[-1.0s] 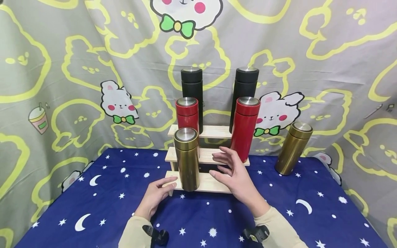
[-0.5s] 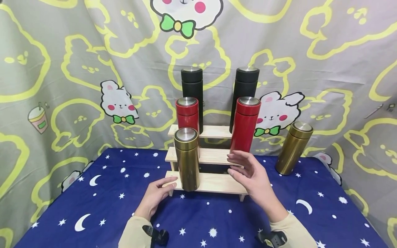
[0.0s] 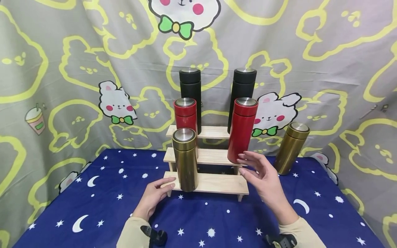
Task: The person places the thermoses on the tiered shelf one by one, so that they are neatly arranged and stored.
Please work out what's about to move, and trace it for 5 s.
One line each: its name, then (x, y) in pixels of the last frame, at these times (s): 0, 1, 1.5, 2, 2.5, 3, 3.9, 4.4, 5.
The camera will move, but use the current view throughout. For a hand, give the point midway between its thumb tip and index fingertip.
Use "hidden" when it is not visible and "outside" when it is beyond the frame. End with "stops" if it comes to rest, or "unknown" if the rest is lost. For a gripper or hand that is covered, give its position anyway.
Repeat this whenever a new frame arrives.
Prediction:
right hand: (243, 163) (268, 167) (280, 169) (290, 170) (297, 169) (301, 160) (299, 152) (293, 150) (294, 152)

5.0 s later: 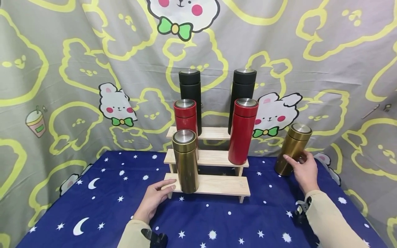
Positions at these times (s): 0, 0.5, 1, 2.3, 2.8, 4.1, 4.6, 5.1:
gold thermos: (293, 151) (292, 152) (290, 156) (285, 160) (284, 162) (271, 162) (263, 161) (250, 161)
right hand: (296, 153) (295, 155) (293, 159) (288, 163) (287, 165) (273, 164) (265, 164) (252, 164)

